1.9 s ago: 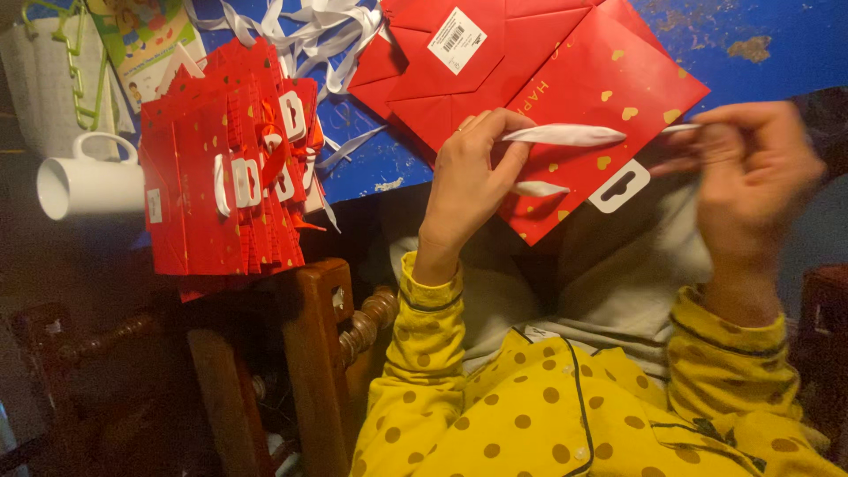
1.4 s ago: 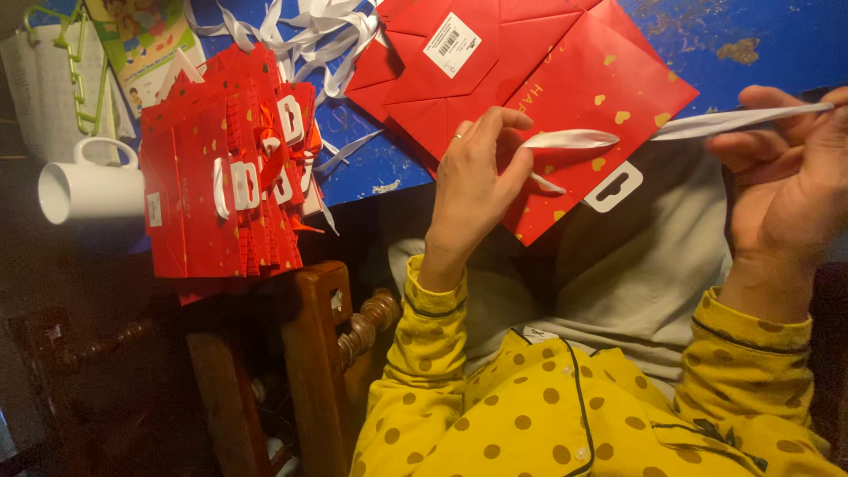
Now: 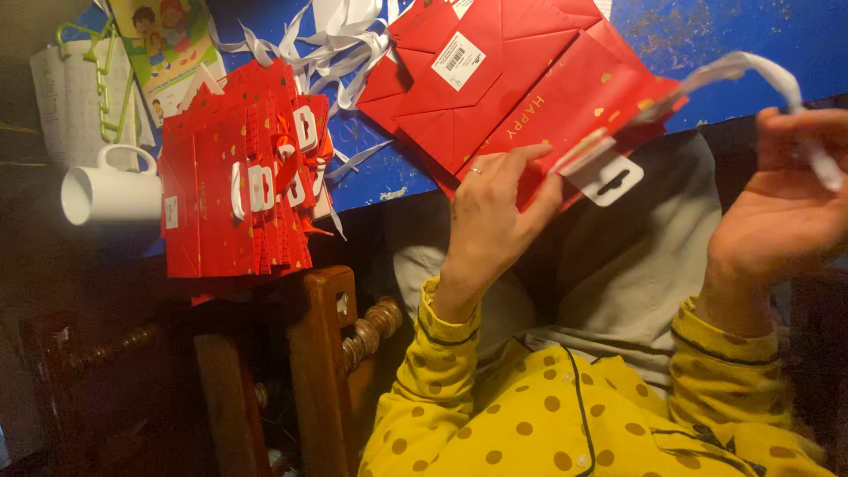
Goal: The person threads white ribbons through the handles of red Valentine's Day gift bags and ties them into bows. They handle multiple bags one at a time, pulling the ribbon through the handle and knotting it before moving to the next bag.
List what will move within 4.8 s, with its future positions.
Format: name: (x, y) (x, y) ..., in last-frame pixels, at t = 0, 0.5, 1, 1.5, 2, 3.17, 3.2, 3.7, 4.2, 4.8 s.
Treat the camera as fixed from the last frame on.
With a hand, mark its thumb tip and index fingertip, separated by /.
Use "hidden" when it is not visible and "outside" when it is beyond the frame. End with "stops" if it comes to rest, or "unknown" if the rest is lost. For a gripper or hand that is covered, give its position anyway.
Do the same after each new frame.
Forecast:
red Valentine's gift bag: (533, 103) (515, 98) (507, 77) (514, 84) (591, 67) (562, 89) (563, 88) (543, 94) (544, 92) (519, 87)
white ribbon: (735, 64) (543, 138) (520, 116) (531, 115) (724, 117) hidden hidden hidden hidden hidden
white ribbon: hidden hidden hidden hidden hidden (454, 96) (467, 104) (490, 184) (681, 190) (728, 201)
left hand: (554, 180)/(543, 150) (513, 193)/(508, 176) (486, 178)/(482, 155) (497, 171)/(492, 141) (502, 252)/(488, 225) (454, 120)/(432, 91) (464, 127)/(442, 97) (609, 205)/(613, 183) (624, 177)/(603, 133) (568, 197)/(548, 117)
right hand: (809, 154)/(794, 130) (555, 195)/(555, 180) (545, 213)/(538, 194) (613, 200)/(620, 174) (709, 148)/(757, 87) (589, 171)/(578, 134) (586, 171)/(578, 135) (643, 183)/(624, 179) outside outside/(833, 174)

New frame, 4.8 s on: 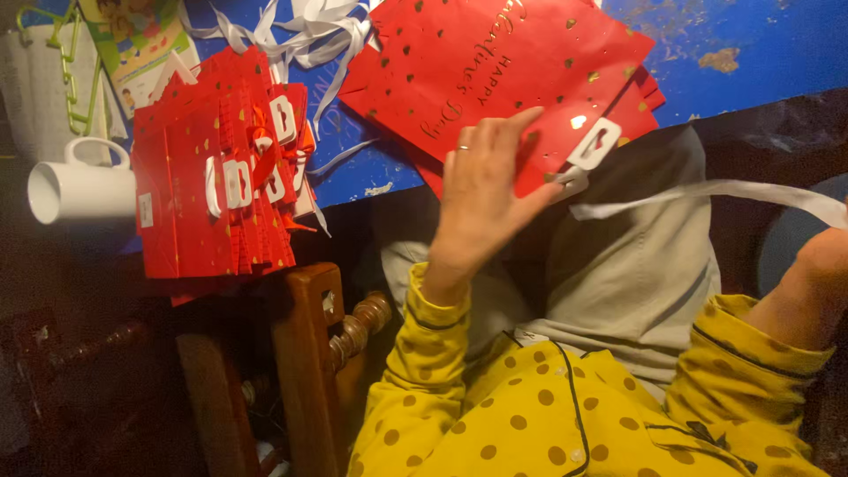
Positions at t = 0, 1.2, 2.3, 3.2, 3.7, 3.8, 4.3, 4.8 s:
red Valentine's gift bag: (506, 76) (495, 98) (493, 97) (495, 102) (488, 105) (492, 104) (493, 104) (484, 119)
white ribbon: (716, 189) (569, 140) (568, 137) (474, 179) (385, 209) (426, 198) (517, 201) (527, 197)
left hand: (557, 189)/(536, 106) (517, 162)/(521, 162) (522, 169)/(529, 159) (385, 190)/(384, 172) (207, 256)/(198, 229) (282, 206)/(284, 190) (542, 136)/(544, 119) (539, 135)/(541, 125)
right hand: (844, 169)/(819, 163) (551, 166)/(555, 160) (556, 158)/(565, 156) (573, 163)/(578, 148) (567, 165)/(576, 151) (569, 173)/(578, 159) (564, 182)/(584, 124) (561, 181)/(582, 114)

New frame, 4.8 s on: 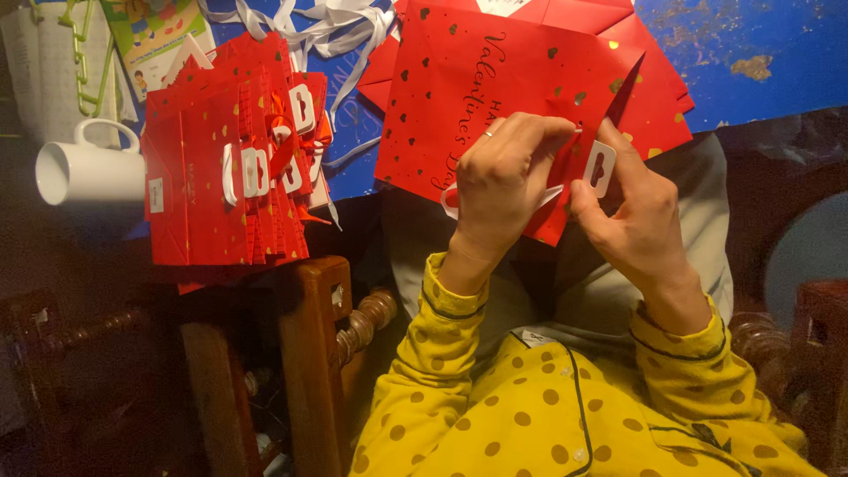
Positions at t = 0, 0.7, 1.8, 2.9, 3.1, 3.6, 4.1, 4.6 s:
red Valentine's gift bag: (504, 117) (491, 126) (498, 127) (500, 128) (500, 130) (478, 120) (480, 84) (508, 101)
white ribbon: (543, 197) (534, 204) (630, 127) (710, 125) (725, 125) (604, 77) (528, 113) (545, 127)
left hand: (558, 136)/(562, 125) (561, 138)/(564, 122) (546, 160)/(529, 148) (574, 167)/(540, 127) (594, 205)/(555, 129) (539, 168)/(542, 137) (529, 173)/(524, 127) (545, 181)/(546, 138)
right hand: (577, 184)/(602, 116) (590, 139)/(584, 137) (799, 119)/(777, 115) unknown

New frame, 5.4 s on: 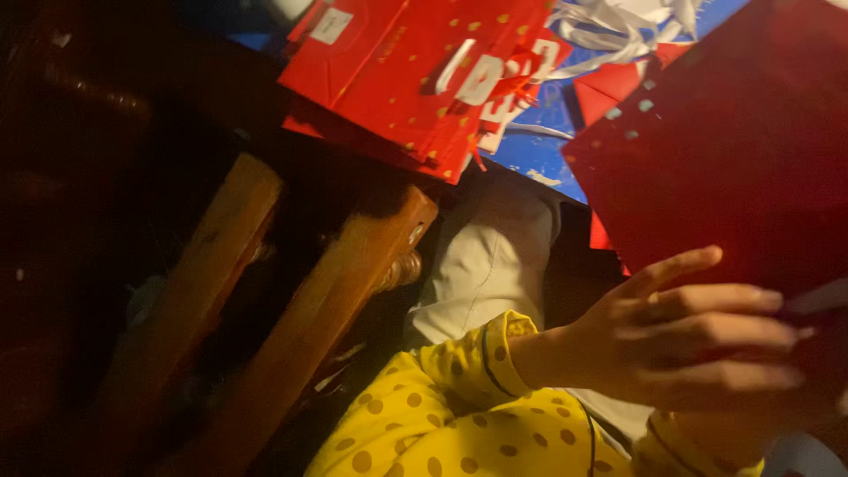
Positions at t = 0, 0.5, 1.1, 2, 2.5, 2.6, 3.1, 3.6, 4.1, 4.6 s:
red Valentine's gift bag: (722, 166) (423, 59) stops
red Valentine's gift bag: (757, 193) (757, 193) (757, 193) (757, 193) (757, 193) (757, 193) (757, 193) (757, 193) (727, 183) (721, 181)
white ribbon: (588, 142) (488, 86) stops
white ribbon: hidden hidden hidden hidden (634, 147) (611, 155) (698, 243) (715, 312) (738, 407) (628, 281)
left hand: (754, 378)/(794, 368) (581, 262)/(589, 256) (551, 145)/(564, 116) (558, 128)/(584, 69) (630, 205)/(614, 150) (614, 192)/(596, 135) (545, 149)/(521, 105) (647, 248)/(674, 230) (652, 275)/(672, 225) (662, 226)/(652, 222)
right hand: (814, 307)/(829, 218) (583, 141)/(607, 91) outside (737, 249)/(704, 223) (634, 234)/(642, 216) (639, 246)/(647, 230) (837, 394)/(843, 362) unknown

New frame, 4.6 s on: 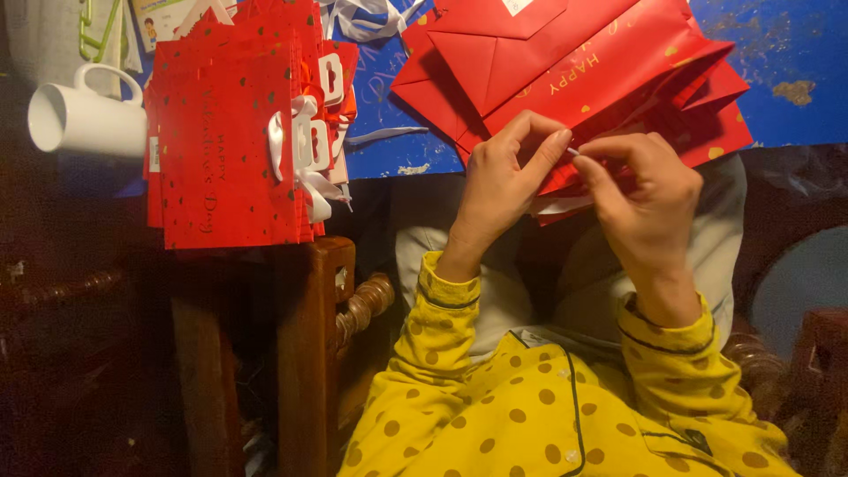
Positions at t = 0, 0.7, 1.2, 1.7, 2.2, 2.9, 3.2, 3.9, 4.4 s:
red Valentine's gift bag: (576, 69) (581, 70) (581, 70) (587, 66) (581, 73) (557, 76) stops
white ribbon: (563, 204) (560, 210) (571, 138) (557, 147) (564, 158) (552, 144) (539, 138) (491, 208) (562, 181)
left hand: (566, 134)/(560, 132) (561, 137)/(571, 120) (533, 117)/(537, 110) (520, 125)/(515, 75) (575, 188)/(559, 106) (568, 167)/(554, 109) (549, 146)/(512, 83) (356, 207)/(323, 107) (603, 119)/(612, 92)
right hand: (584, 154)/(593, 151) (589, 157)/(601, 161) (599, 146)/(609, 155) (617, 146)/(615, 157) (618, 166)/(610, 162) (606, 157)/(595, 152) (607, 158)/(594, 148) (609, 151)/(641, 71) (607, 137)/(634, 71)

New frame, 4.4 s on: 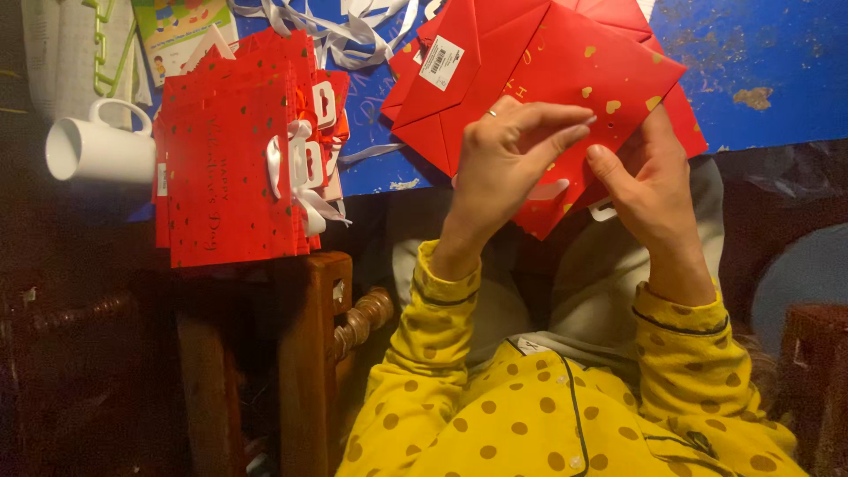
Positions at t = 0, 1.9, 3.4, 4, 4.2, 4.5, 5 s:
red Valentine's gift bag: (533, 95) (523, 109) (504, 113) (624, 139) (595, 87) (552, 110) (545, 116)
white ribbon: (546, 191) (727, 118) (541, 126) (765, 156) hidden hidden hidden
white ribbon: (371, 151) (371, 151) (371, 151) (371, 151) (371, 151) (367, 176) (420, 171)
left hand: (580, 132)/(587, 106) (588, 190)/(582, 119) (536, 167)/(553, 129) (464, 214)/(457, 205) (431, 218)/(417, 205) (429, 209)/(408, 200) (537, 255)/(539, 239)
right hand: (588, 148)/(608, 87) outside/(828, 153) (648, 188)/(672, 158) (717, 141)/(717, 116) (720, 139)/(722, 117) (657, 132)/(687, 83) (562, 241)/(549, 223)

